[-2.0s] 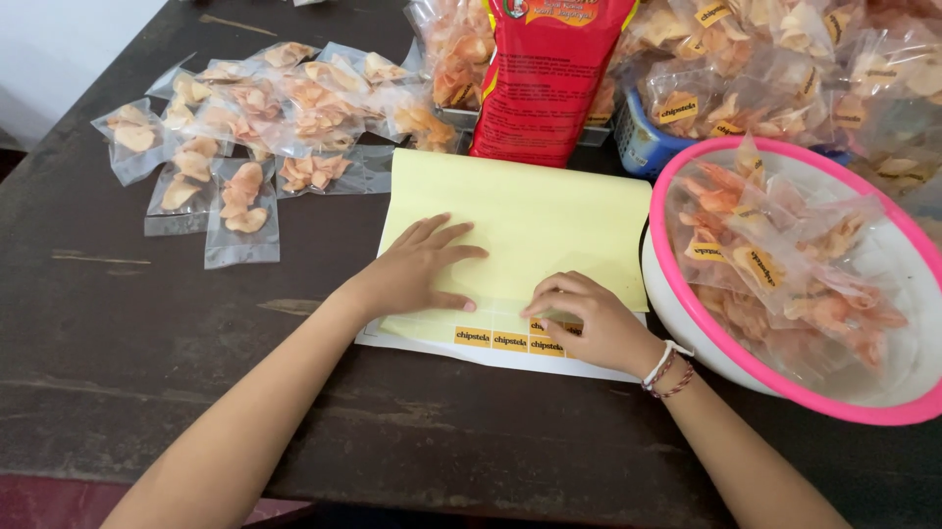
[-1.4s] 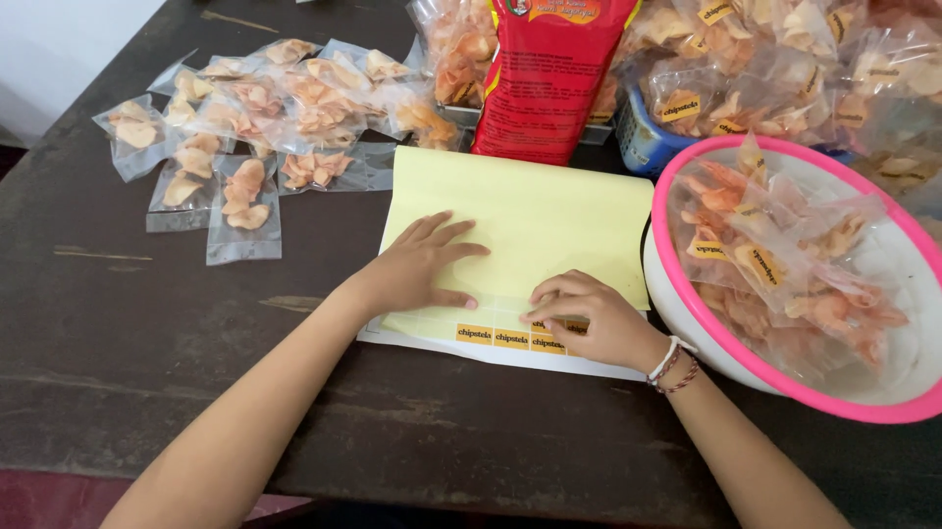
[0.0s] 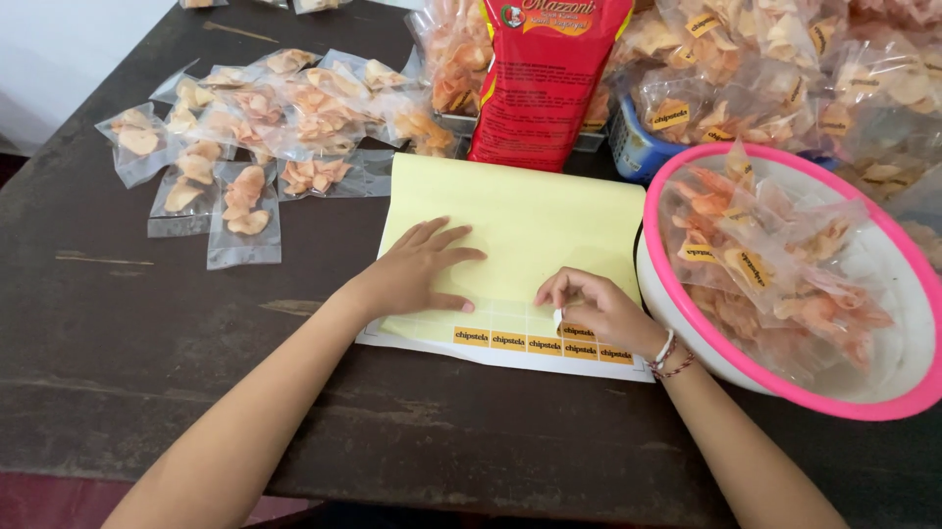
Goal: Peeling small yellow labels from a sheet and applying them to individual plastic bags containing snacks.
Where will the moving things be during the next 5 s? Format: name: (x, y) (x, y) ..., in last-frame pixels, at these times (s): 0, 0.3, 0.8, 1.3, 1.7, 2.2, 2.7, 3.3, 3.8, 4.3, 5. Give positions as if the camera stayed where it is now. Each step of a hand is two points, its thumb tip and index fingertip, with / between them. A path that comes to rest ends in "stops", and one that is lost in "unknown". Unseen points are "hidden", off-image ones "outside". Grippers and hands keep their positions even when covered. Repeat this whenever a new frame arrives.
small yellow label: (558, 317) (555, 309) (553, 283) (553, 277) (554, 279) (551, 278) (553, 271) (560, 262) (571, 246) (584, 248) (587, 251)
small clear bag of chips: (244, 207) (244, 207) (244, 207) (244, 207) (244, 207) (250, 219) (325, 161) (511, 267) (529, 280) (566, 267) (546, 291)
left hand: (473, 314)/(481, 259) (473, 314)/(481, 258) (474, 310)/(481, 261) (465, 264)/(472, 245) (407, 204)/(407, 191) (294, 195)/(275, 166) (362, 198)/(340, 140) (464, 264)/(507, 252) (498, 282)/(536, 289) (521, 272)/(504, 195) (519, 261)/(519, 252)
right hand: (559, 313)/(553, 314) (564, 303)/(559, 300) (554, 293)/(562, 253) (550, 296)/(556, 257) (553, 293)/(556, 257) (552, 293)/(554, 259) (554, 292)/(564, 249) (565, 284)/(559, 278) (575, 273)/(561, 240) (576, 279)/(559, 261) (573, 287)/(570, 247)

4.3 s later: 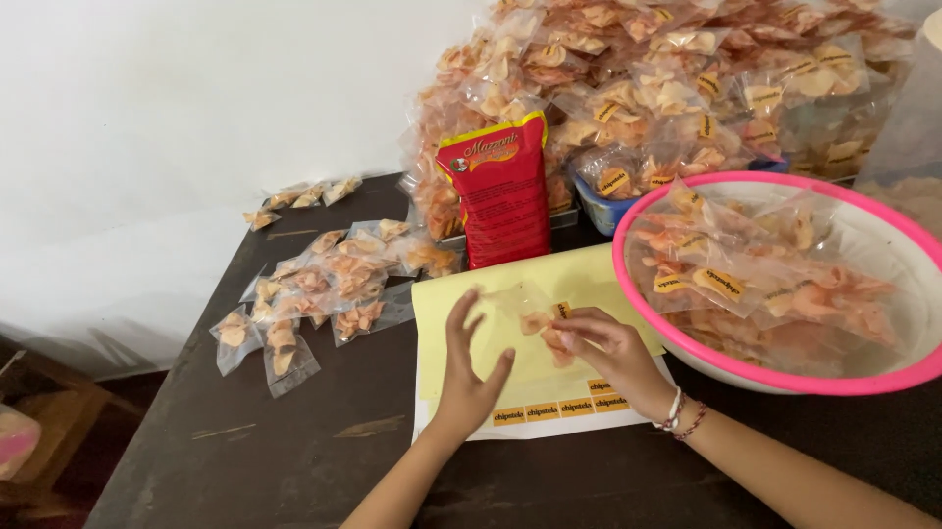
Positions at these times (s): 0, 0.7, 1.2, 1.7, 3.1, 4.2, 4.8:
small yellow label: (562, 312) (560, 313) (573, 310) (570, 312) (557, 326) (569, 320) (560, 346)
small clear bag of chips: (548, 332) (533, 357) (542, 381) (546, 388) (545, 397) (519, 362) (536, 368)
left hand: (509, 347)/(475, 294) (512, 338)/(510, 331) (521, 348)/(521, 342) (514, 353)/(526, 356) (520, 360)/(520, 357) (520, 351)/(521, 322) (517, 351)/(531, 326)
right hand: (563, 338)/(549, 328) (560, 346)/(547, 314) (571, 341)/(566, 334) (567, 340)/(564, 337) (560, 348)/(565, 345) (577, 328)/(568, 317) (561, 345)/(559, 341)

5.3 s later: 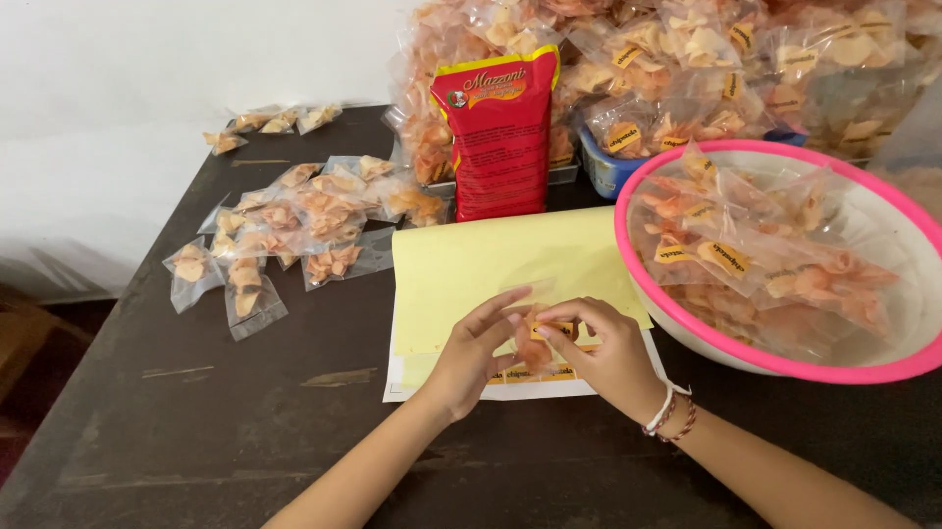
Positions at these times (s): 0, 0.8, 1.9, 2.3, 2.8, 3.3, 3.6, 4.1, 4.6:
left hand: (519, 318)/(532, 289) (521, 332)/(539, 300) (533, 335)/(547, 292) (527, 329)/(542, 322) (519, 321)/(533, 324) (529, 322)/(533, 320) (524, 322)/(526, 325) (523, 321)/(535, 320) (536, 340)/(534, 312)

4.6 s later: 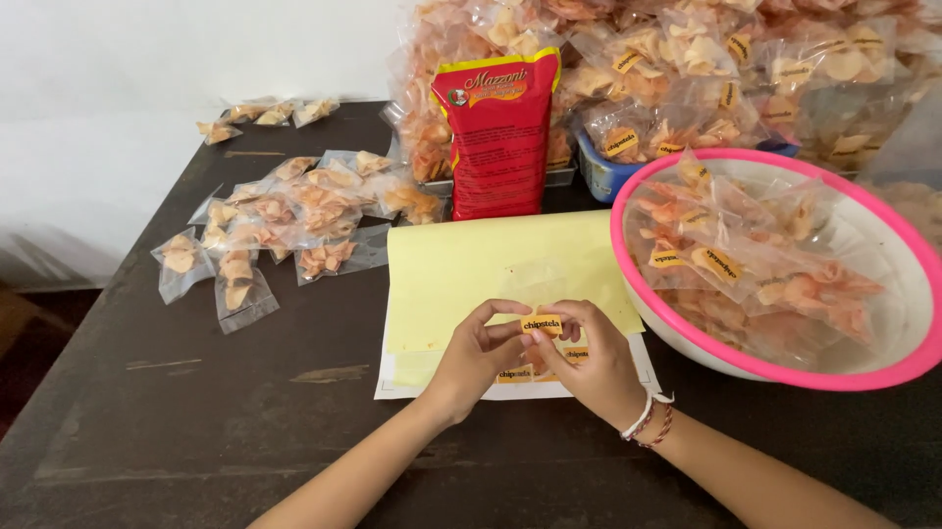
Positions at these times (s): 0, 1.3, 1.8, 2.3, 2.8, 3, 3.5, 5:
left hand: (534, 341)/(532, 313) (547, 361)/(543, 323) (545, 360)/(541, 320) (538, 350)/(537, 315) (533, 349)/(534, 314) stops

